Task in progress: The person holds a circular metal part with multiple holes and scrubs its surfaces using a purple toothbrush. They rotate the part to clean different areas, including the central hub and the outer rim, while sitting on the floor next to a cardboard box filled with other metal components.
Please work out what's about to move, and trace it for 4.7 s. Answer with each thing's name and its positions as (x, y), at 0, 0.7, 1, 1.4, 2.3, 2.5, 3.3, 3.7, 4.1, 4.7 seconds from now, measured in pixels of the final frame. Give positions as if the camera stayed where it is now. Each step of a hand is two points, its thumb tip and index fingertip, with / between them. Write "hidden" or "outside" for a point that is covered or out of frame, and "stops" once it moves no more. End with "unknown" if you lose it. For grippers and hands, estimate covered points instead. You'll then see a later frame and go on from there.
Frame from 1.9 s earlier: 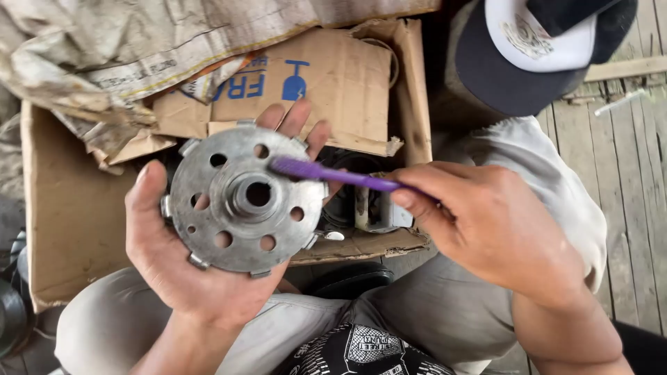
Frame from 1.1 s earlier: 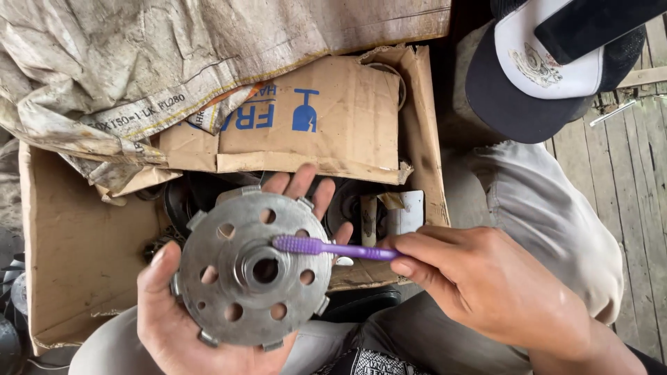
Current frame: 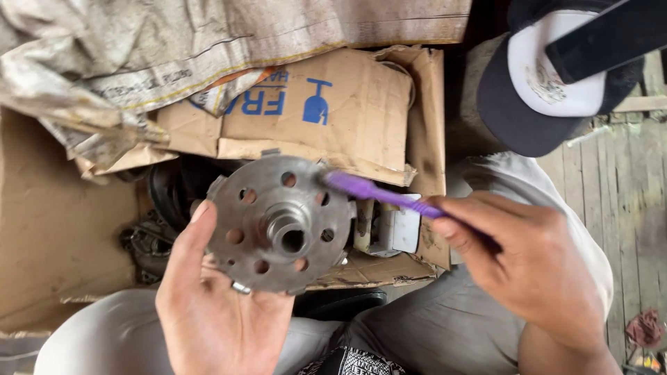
purple toothbrush: (409, 204) (390, 205) (393, 202) (371, 227) (381, 205) (373, 218) (392, 194) (415, 183) (399, 186) (380, 222)
right hand: (438, 224)/(428, 206) (423, 216)/(417, 215) (420, 217)/(413, 214) (414, 229)/(404, 223) (412, 228)/(401, 218) (412, 227)/(401, 216) (412, 232)/(399, 216) (422, 231)/(407, 214) (419, 226)/(404, 207) (409, 249)/(405, 230)

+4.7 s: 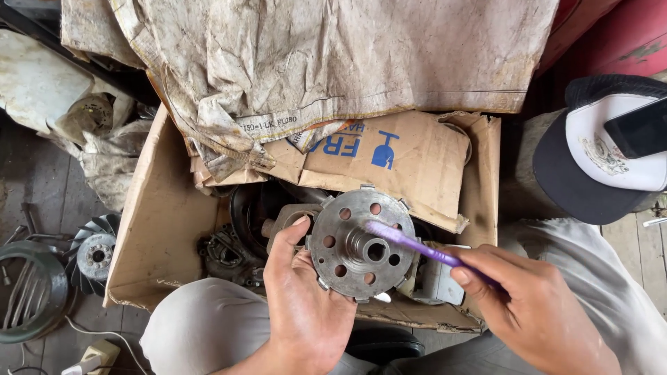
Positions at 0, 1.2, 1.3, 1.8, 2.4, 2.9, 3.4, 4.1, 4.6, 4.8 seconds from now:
round metal clutch plate with holes: (364, 244) (376, 254) (375, 253) (369, 246) (365, 239) (363, 241) (372, 245) (373, 244) (370, 238) (369, 237)
purple toothbrush: (436, 255) (457, 241) (461, 237) (465, 240) (471, 236) (466, 243) (459, 243) stops
left hand: (299, 225)/(339, 216) (332, 227)/(359, 223) (330, 228)/(364, 222) (318, 225)/(352, 213) (303, 225)/(339, 213) (303, 229)/(325, 215) (310, 226)/(342, 213) (314, 227)/(344, 212) (308, 223)/(346, 206) (307, 226)/(342, 205)
right hand: (460, 281)/(457, 265) (477, 260)/(477, 240) (482, 258)/(484, 237) (484, 259)/(478, 240) (488, 257)/(490, 237) (484, 266)/(488, 243) (480, 264)/(483, 243) (475, 262)/(473, 244) stops

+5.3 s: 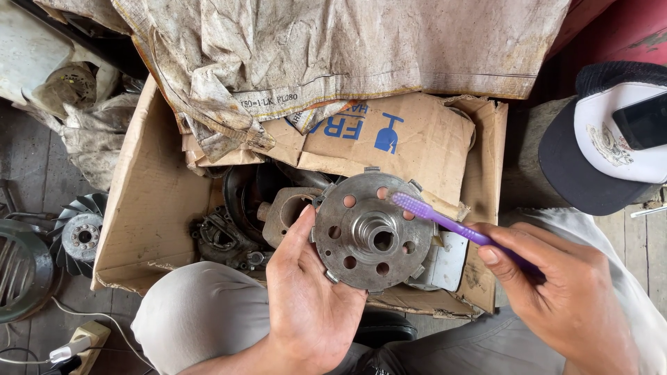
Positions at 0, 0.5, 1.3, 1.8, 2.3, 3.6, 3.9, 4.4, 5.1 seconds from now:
round metal clutch plate with holes: (372, 230) (366, 225) (352, 216) (354, 218) (354, 218) (347, 215) (348, 217) (358, 227) (373, 230)
purple toothbrush: (467, 233) (459, 236) (463, 242) (466, 240) (459, 234) (453, 241) (452, 243) (436, 254) (430, 261)
left hand: (307, 213)/(345, 198) (303, 210)/(342, 192) (290, 203)/(323, 186) (292, 208)/(327, 189) (295, 210)/(324, 192) (285, 201)/(314, 183) (287, 202)/(319, 184) (297, 207)/(333, 190) (314, 196)/(350, 187)
right hand: (484, 254)/(484, 236) (477, 257)/(476, 243) (486, 270)/(482, 257) (488, 264)/(487, 250) (477, 258)/(476, 245) (477, 267)/(474, 245) (476, 268)/(474, 246) (458, 280)/(454, 257) (467, 285)/(461, 258)

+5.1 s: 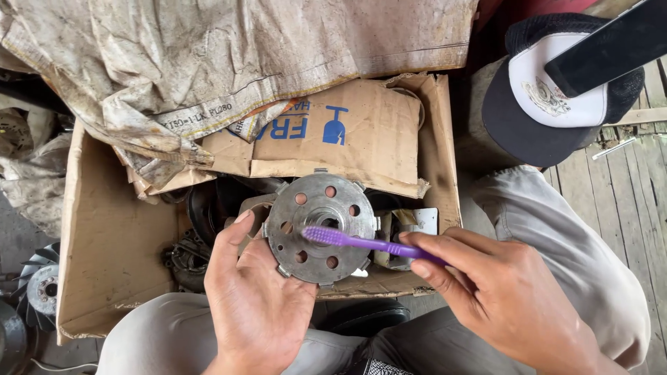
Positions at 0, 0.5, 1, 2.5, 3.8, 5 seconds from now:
purple toothbrush: (388, 247) (396, 245) (390, 254) (375, 248) (415, 246) (437, 236)
left hand: (249, 206)/(291, 188) (248, 205)/(296, 185) (240, 221)/(292, 196) (249, 230)/(304, 195) (226, 226)/(285, 195) (231, 227)/(287, 194)
right hand: (426, 265)/(417, 239) (434, 265)/(421, 239) (436, 259)/(424, 235) (411, 264)/(402, 245) (451, 257)/(436, 236) (470, 251)/(453, 225)

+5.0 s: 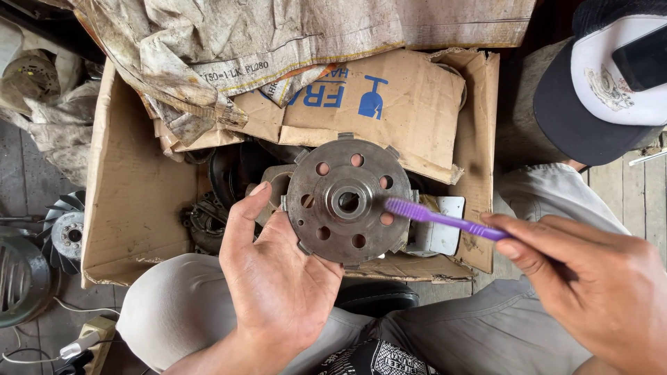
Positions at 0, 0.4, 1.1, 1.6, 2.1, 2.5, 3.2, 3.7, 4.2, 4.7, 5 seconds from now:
round metal clutch plate with holes: (348, 201) (345, 199) (344, 202) (352, 199) (358, 203) (362, 201) (346, 195) (341, 194) (347, 197) (352, 200) (354, 200)
purple toothbrush: (471, 227) (468, 236) (458, 248) (467, 236) (457, 250) (455, 253) (465, 241) (476, 233) (500, 210) (508, 241) (479, 231)
left hand: (262, 192)/(324, 164) (261, 193)/(319, 164) (263, 196)/(315, 167) (241, 198)/(309, 166) (231, 192)/(336, 152) (229, 193)/(338, 154) (220, 199)/(319, 154) (229, 202)/(308, 158) (245, 202)/(308, 165) (260, 204)/(320, 174) (265, 201)/(334, 163)
right hand: (506, 246)/(491, 218) (500, 256)/(482, 229) (488, 269)/(470, 238) (498, 257)/(486, 225) (488, 271)/(473, 240) (488, 274)/(474, 247) (496, 259)/(489, 228) (499, 249)/(486, 220) (518, 229)/(513, 202) (516, 257)/(502, 223) (497, 245)/(485, 216)

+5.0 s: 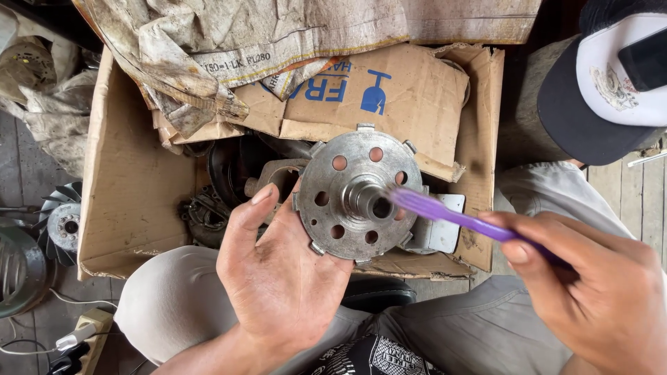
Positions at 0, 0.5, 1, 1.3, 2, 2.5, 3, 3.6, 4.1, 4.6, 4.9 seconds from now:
round metal clutch plate with holes: (361, 195) (364, 199) (353, 190) (349, 190) (355, 190) (360, 194) (357, 192) (406, 229) (369, 200) (353, 192) (382, 210)
purple toothbrush: (486, 229) (484, 219) (464, 225) (454, 238) (459, 239) (482, 217) (466, 225) (464, 224) (472, 220) (463, 226) (465, 218)
left hand: (269, 193)/(341, 156) (279, 195)/(333, 168) (254, 187)/(312, 158) (239, 187)/(322, 155) (231, 186)/(329, 152) (238, 185)/(327, 156) (250, 183)/(328, 156) (323, 202)/(364, 200) (261, 182)/(339, 164) (249, 181)/(300, 168) (288, 188)/(361, 165)
right hand: (503, 244)/(492, 214) (505, 239)/(496, 211) (496, 250)/(487, 234) (482, 262)/(479, 247) (487, 260)/(481, 238) (505, 239)/(498, 212) (494, 248)/(489, 229) (489, 247)/(485, 226) (498, 245)/(495, 227) (495, 251)/(489, 229) (494, 243)/(491, 220)

